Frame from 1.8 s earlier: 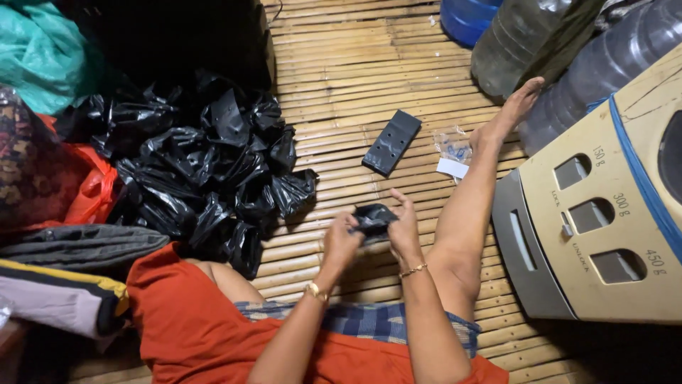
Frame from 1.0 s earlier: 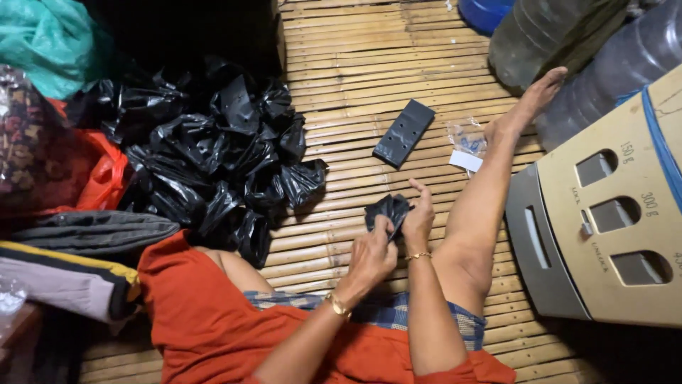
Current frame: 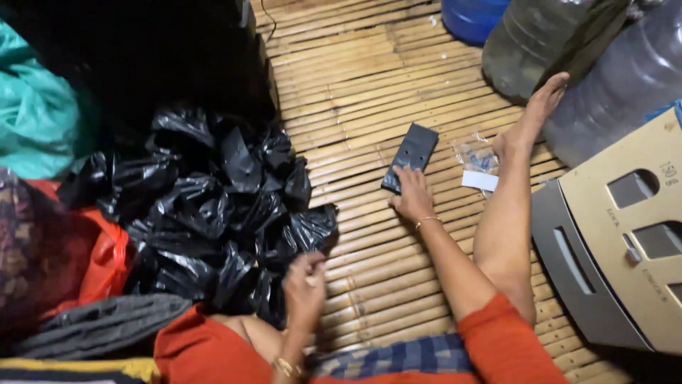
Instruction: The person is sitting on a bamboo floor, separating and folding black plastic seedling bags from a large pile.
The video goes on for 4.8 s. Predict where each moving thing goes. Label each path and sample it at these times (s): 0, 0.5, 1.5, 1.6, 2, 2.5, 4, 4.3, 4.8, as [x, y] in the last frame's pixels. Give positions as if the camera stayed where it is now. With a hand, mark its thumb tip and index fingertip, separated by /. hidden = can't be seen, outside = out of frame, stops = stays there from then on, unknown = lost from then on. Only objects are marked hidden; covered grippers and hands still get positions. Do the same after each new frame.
thick stack of flat black seedling bags: [411, 156] [488, 80] [372, 239] [368, 247] [371, 230] [401, 226] [408, 220] [360, 227] [353, 226]
left hand: [316, 268]/[317, 256] [363, 285]/[366, 279] [312, 226]/[368, 209] [322, 218]/[373, 209] [338, 215]/[377, 208] [395, 243]/[379, 210] [339, 229]/[364, 228] [353, 218]/[365, 221] [355, 214]/[339, 203]
right hand: [393, 196]/[398, 165] [511, 97]/[536, 70] [426, 274]/[407, 260] [415, 285]/[399, 264] [430, 226]/[411, 220] [418, 216]/[404, 215] [397, 240]/[400, 211] [380, 286]/[371, 238] [381, 265]/[375, 239]

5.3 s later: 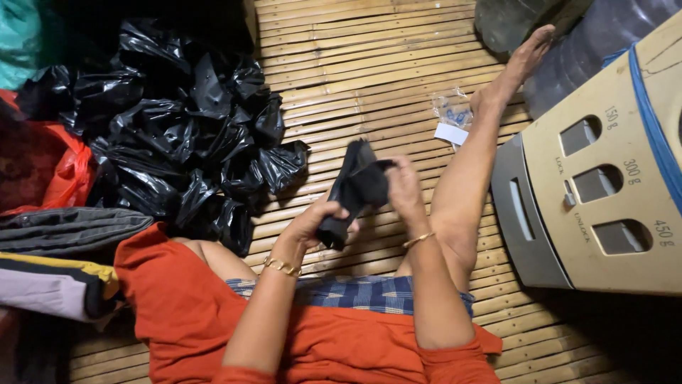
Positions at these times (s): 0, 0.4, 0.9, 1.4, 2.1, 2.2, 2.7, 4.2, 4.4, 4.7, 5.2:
thick stack of flat black seedling bags: [346, 194] [348, 181] [389, 85] stops
thin stack of flat black seedling bags: [373, 183] [487, 156] [433, 152] [337, 176] [356, 173] [353, 178] [364, 186] [341, 194] [345, 185] [345, 186] [379, 180]
single black plastic seedling bag: hidden hidden hidden hidden hidden hidden hidden [371, 190] [423, 155] [417, 157] [346, 180]
left hand: [347, 214]/[351, 187] [341, 193]/[361, 175] [359, 149]/[389, 176] [329, 158]/[352, 154] [309, 178]/[308, 173] [314, 191]/[314, 188] [327, 198]/[330, 200] [354, 213]/[351, 196] [353, 212]/[349, 192] [347, 200]/[346, 189] [346, 182]/[349, 187]
right hand: [393, 170]/[387, 161] [493, 159]/[493, 152] [425, 177]/[416, 166] [391, 183]/[387, 166] [407, 157]/[413, 138] [399, 155]/[407, 136] [336, 212]/[337, 200] [385, 171]/[391, 178] [458, 139]/[459, 153] [413, 156]/[421, 150] [345, 196]/[344, 163]

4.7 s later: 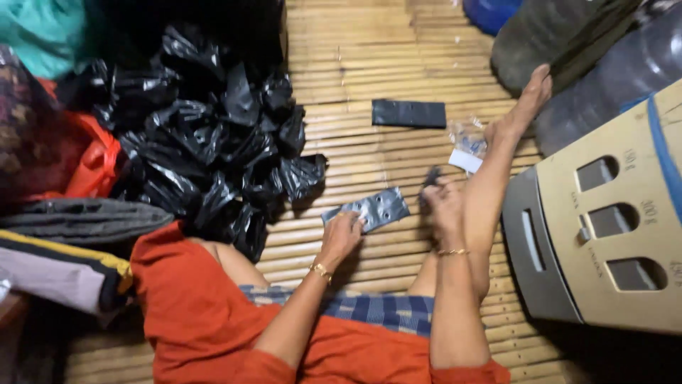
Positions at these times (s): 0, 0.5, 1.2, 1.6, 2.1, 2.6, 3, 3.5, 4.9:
thin stack of flat black seedling bags: [368, 211] [406, 210] stops
single black plastic seedling bag: [430, 188] [363, 204] [358, 211] [346, 215] [365, 216] [364, 221] [370, 230] [368, 227] [356, 236]
left hand: [360, 223]/[359, 213] [363, 206]/[364, 211] [342, 198]/[348, 210] [340, 201]/[349, 211] [354, 217]/[352, 212] [337, 193]/[353, 217] [359, 216]/[358, 213] [356, 209]/[353, 218] [347, 202]/[354, 230]
right hand: [427, 186]/[435, 181] [361, 220]/[363, 188] [360, 200]/[367, 209] [349, 206]/[355, 216] [368, 202]/[367, 199] [371, 205]/[372, 211] [366, 214]/[365, 197] [369, 208]/[367, 183] [356, 208]/[362, 227]

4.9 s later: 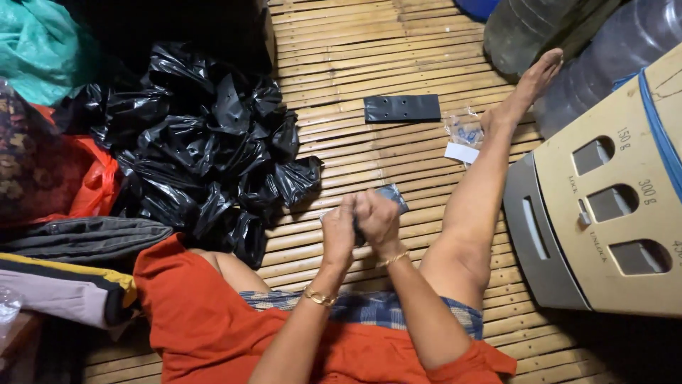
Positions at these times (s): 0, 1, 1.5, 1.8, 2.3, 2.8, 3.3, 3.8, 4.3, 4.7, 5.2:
thin stack of flat black seedling bags: [391, 198] [391, 198] [391, 198] [391, 198] [391, 198] [391, 198] [391, 198] [391, 198] [391, 198] [391, 198] [375, 201]
single black plastic seedling bag: [357, 226] [364, 213] [364, 212] [360, 201] [358, 186] [349, 188] [366, 189] [363, 198] [324, 162] hidden hidden
left hand: [346, 193]/[354, 221] [359, 196]/[358, 196] [357, 198]/[357, 197] [354, 197]/[356, 198] [345, 201]/[337, 196] [334, 198]/[328, 179] [349, 200]/[345, 189] [348, 206]/[344, 192] [312, 182]/[324, 165] [285, 161]/[258, 132] [334, 217]/[331, 211]
right hand: [354, 199]/[362, 217] [374, 196]/[371, 184] [369, 192]/[381, 169] [365, 194]/[374, 172] [371, 189]/[380, 167] [359, 201]/[363, 177] [372, 192]/[387, 158] [376, 193]/[384, 160] [379, 203]/[397, 155] [340, 215]/[350, 192] [339, 221]/[341, 204]

